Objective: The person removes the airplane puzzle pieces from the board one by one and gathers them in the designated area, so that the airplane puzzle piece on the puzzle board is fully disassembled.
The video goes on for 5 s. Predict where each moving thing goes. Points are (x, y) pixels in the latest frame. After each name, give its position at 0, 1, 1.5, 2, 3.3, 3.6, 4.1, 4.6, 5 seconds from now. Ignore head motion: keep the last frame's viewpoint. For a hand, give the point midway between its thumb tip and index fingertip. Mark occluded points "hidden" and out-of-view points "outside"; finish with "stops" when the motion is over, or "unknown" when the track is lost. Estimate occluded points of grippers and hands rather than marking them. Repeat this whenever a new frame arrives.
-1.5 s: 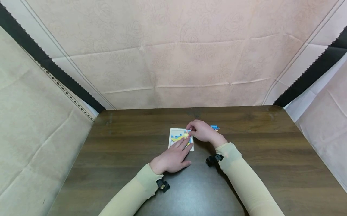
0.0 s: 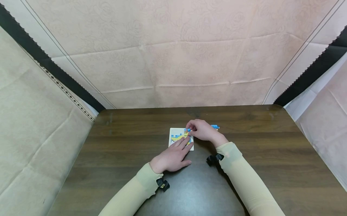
blue, yellow and red corner puzzle piece: (188, 131) (187, 131) (187, 131) (189, 131) (226, 128) stops
right hand: (186, 132) (186, 133) (186, 133) (187, 131) (225, 126) (226, 127) (226, 127) (226, 127) (227, 124)

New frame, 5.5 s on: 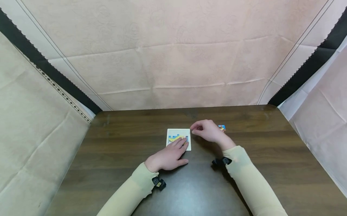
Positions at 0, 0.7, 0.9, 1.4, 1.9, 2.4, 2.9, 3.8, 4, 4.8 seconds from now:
blue-topped yellow edge puzzle piece: (172, 139) (172, 139) (172, 139) (172, 139) (171, 138) (171, 138) (171, 137) (170, 134) (171, 133) (183, 133)
left hand: (187, 152) (182, 151) (177, 152) (175, 156) unknown
right hand: (191, 131) (187, 136) (186, 136) (171, 136) (169, 136) (169, 136) (169, 136) (168, 133) (169, 132) (182, 131)

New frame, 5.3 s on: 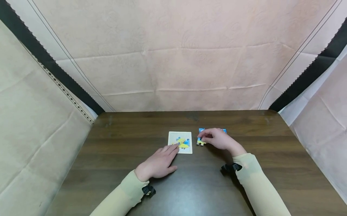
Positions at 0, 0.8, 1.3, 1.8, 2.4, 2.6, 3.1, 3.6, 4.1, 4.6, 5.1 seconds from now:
right hand: (199, 139) (202, 144) (202, 142) (202, 142) (203, 141) (203, 141) (203, 141) (201, 139) (181, 138) stops

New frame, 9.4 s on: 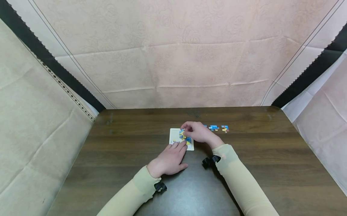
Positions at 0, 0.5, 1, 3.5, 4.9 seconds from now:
mostly yellow four-tab puzzle piece: (183, 134) (191, 128) (212, 133) (215, 136) (215, 140)
right hand: (181, 132) (190, 126) (211, 130) (215, 139) (208, 134)

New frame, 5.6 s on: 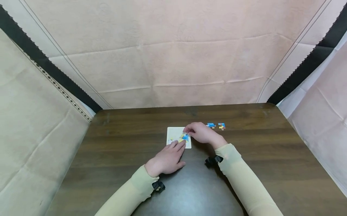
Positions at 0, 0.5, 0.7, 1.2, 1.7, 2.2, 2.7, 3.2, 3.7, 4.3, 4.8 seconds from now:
blue and yellow edge puzzle piece: (185, 137) (185, 137) (185, 137) (185, 137) (185, 137) (185, 137) (185, 137) (185, 136) (185, 137) (195, 133) (221, 136)
right hand: (185, 133) (184, 134) (184, 134) (184, 134) (183, 135) (184, 136) (184, 137) (184, 137) (184, 136) (194, 129) (220, 133)

